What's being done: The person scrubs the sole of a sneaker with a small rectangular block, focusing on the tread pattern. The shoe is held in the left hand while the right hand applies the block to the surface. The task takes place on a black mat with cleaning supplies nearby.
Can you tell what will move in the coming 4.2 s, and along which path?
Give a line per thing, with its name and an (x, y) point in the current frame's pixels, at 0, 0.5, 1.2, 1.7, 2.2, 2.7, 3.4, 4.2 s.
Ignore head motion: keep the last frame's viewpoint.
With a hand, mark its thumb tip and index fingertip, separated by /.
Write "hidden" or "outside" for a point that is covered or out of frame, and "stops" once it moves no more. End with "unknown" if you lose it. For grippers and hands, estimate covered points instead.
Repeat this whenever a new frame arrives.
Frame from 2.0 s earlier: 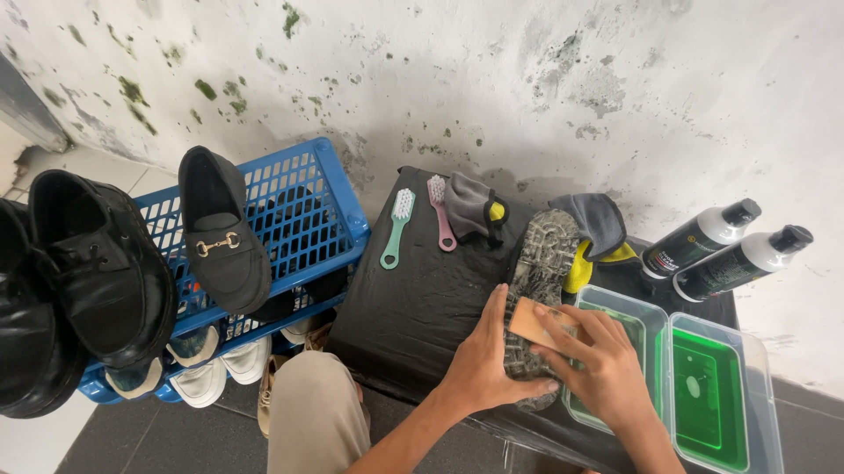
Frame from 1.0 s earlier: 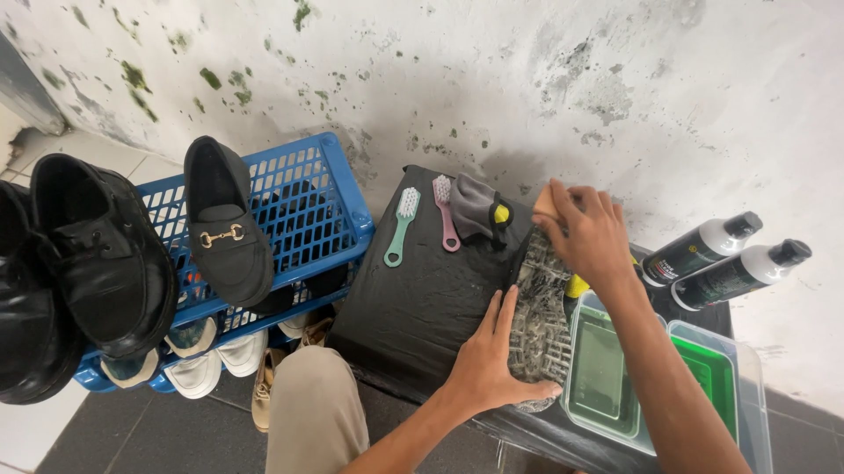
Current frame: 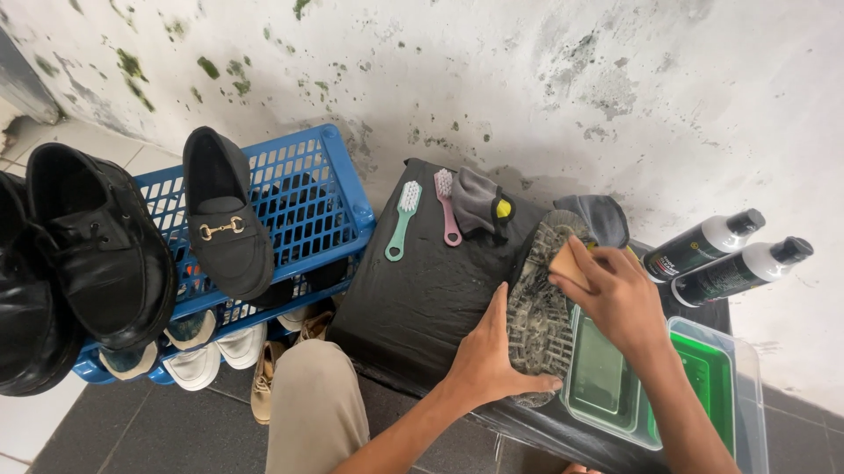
wooden block scrub brush: (578, 267) (578, 305) (570, 297) (569, 302) (568, 303) (569, 306) (568, 314) (561, 311)
right hand: (558, 283)/(572, 242) (569, 322)/(578, 278) (557, 314)/(566, 275) (559, 318)/(568, 275) (559, 318)/(567, 277) (560, 322)/(565, 278) (560, 333)/(560, 287) (554, 329)/(557, 290)

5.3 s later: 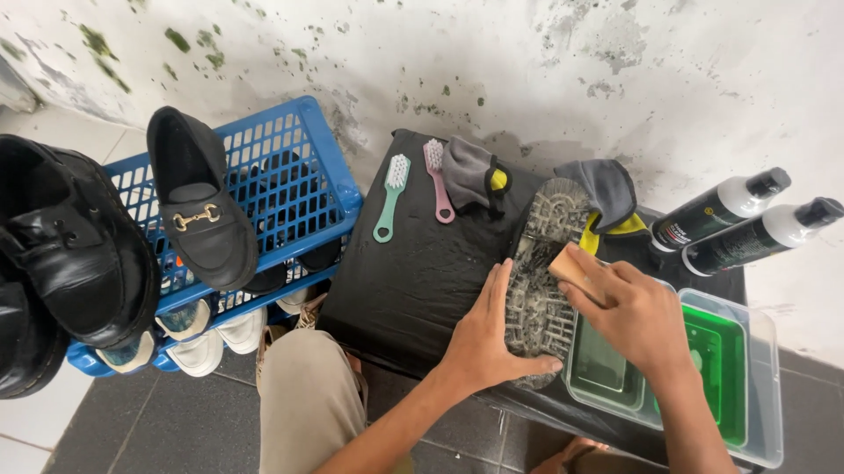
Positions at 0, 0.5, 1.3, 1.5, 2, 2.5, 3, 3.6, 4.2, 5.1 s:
wooden block scrub brush: (580, 274) (559, 271) (550, 271) (560, 262) (552, 281) (553, 285) (559, 287) (560, 273) (556, 297) (565, 297)
right hand: (570, 290)/(573, 251) (546, 288)/(550, 252) (541, 288)/(543, 262) (551, 278)/(554, 254) (541, 301)/(542, 286) (541, 303)/(546, 284) (545, 305)/(550, 280) (548, 284)/(554, 257) (547, 318)/(540, 276) (554, 321)/(549, 274)

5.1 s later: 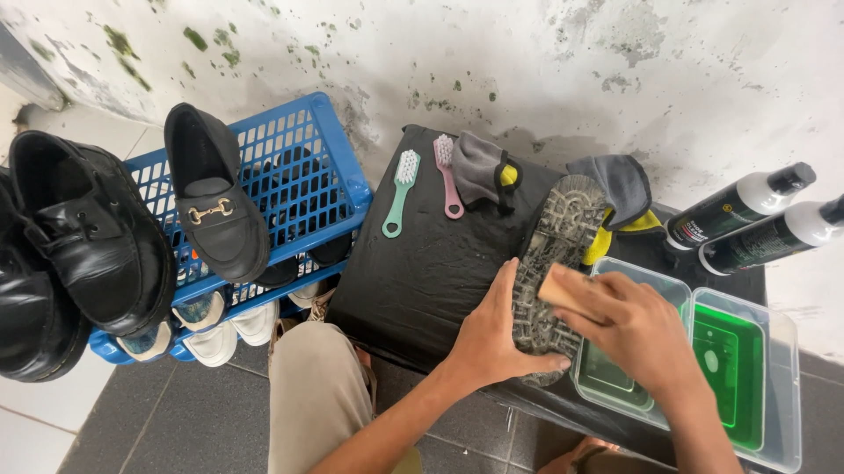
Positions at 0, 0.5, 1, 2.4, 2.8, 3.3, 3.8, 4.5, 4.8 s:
wooden block scrub brush: (574, 294) (567, 303) (549, 299) (551, 287) (530, 314) (535, 325) (543, 316) (577, 270) (588, 269)
left hand: (565, 363)/(513, 261) (563, 364)/(514, 260) (539, 385)/(521, 253) (526, 380)/(514, 254) (523, 379)/(514, 251) (526, 378)/(517, 253) (541, 372)/(517, 253) (555, 360)/(532, 261) (555, 361)/(533, 262)
right hand: (563, 318)/(557, 270) (564, 326)/(549, 283) (546, 326)/(551, 267) (542, 309)/(563, 261) (523, 341)/(520, 300) (531, 348)/(519, 310) (539, 341)/(528, 301) (575, 299)/(577, 255) (583, 293)/(585, 252)

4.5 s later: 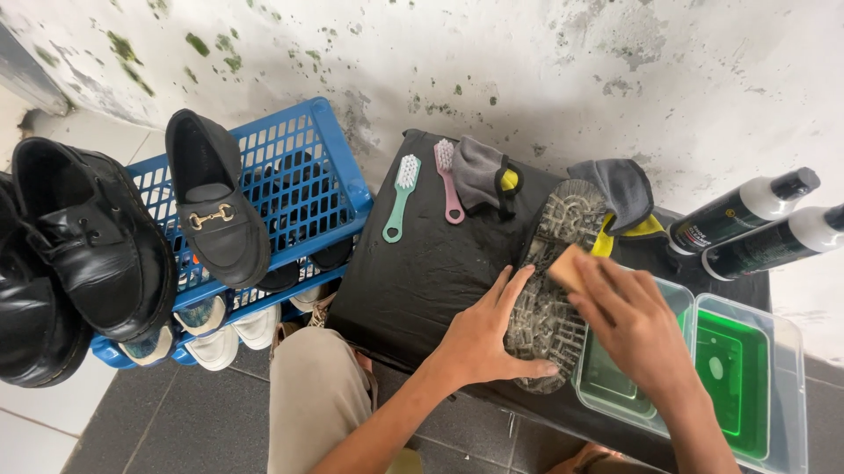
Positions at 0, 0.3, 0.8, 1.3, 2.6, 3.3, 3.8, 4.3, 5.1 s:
wooden block scrub brush: (578, 275) (588, 274) (594, 297) (593, 200) (591, 222) (602, 210) (613, 222) (610, 227) (562, 287)
left hand: (555, 366)/(533, 266) (555, 368)/(534, 267) (561, 372)/(532, 271) (570, 366)/(524, 270) (569, 370)/(524, 271) (568, 368)/(524, 270) (563, 367)/(524, 270) (565, 365)/(526, 270) (569, 362)/(510, 265)
right hand: (576, 305)/(578, 260) (584, 299)/(586, 257) (588, 329)/(583, 280) (585, 218)/(595, 183) (581, 239)/(594, 205) (592, 233)/(607, 194) (605, 242)/(616, 206) (600, 239)/(616, 203) (557, 315)/(556, 269)

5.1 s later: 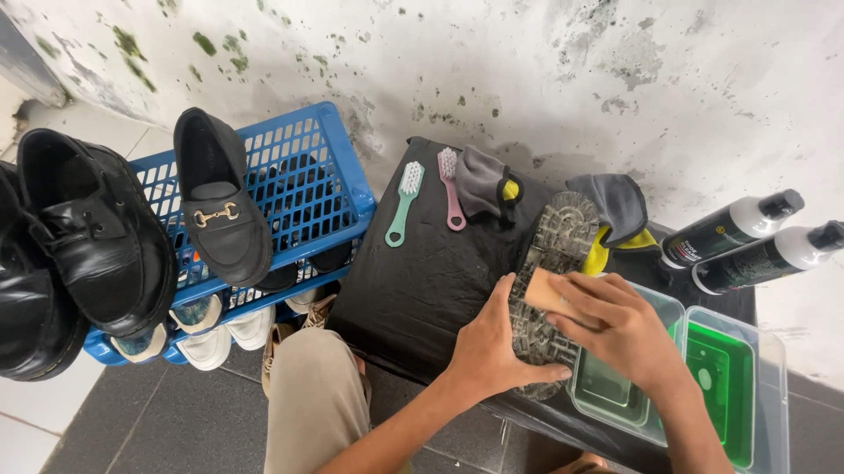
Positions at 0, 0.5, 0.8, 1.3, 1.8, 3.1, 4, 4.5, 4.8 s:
wooden block scrub brush: (561, 298) (564, 276) (558, 271) (559, 272) (547, 281) (594, 288) (593, 292) (592, 285) (579, 310)
right hand: (555, 324)/(555, 280) (572, 302)/(567, 263) (564, 299)/(562, 271) (560, 301)/(560, 271) (551, 310)/(544, 281) (598, 322)/(598, 263) (599, 324)/(595, 268) (593, 317)/(596, 260) (584, 345)/(576, 284)

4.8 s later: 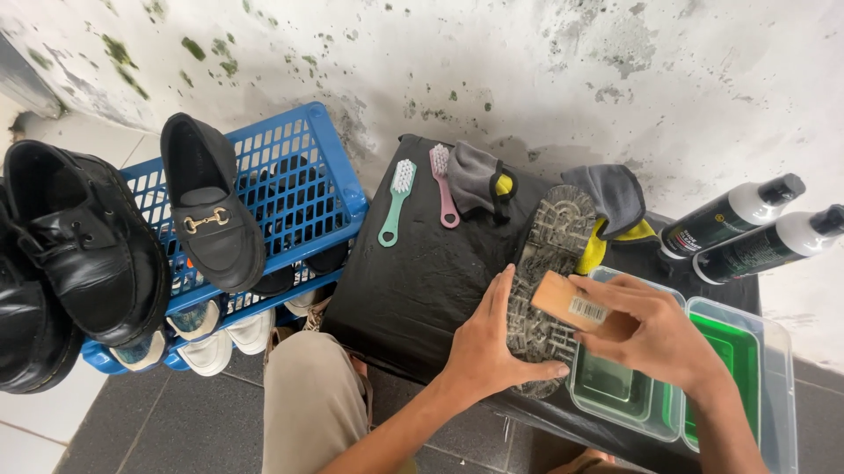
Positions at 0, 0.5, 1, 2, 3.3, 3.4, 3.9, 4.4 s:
wooden block scrub brush: (575, 305) (570, 312) (591, 288) (567, 201) (594, 286) (591, 291) (580, 245) (580, 220)
right hand: (581, 341)/(572, 279) (580, 348)/(566, 285) (597, 318)/(595, 263) (561, 216)/(568, 182) (588, 308)/(583, 259) (587, 315)/(581, 263) (579, 263)/(582, 229) (574, 245)/(583, 202)

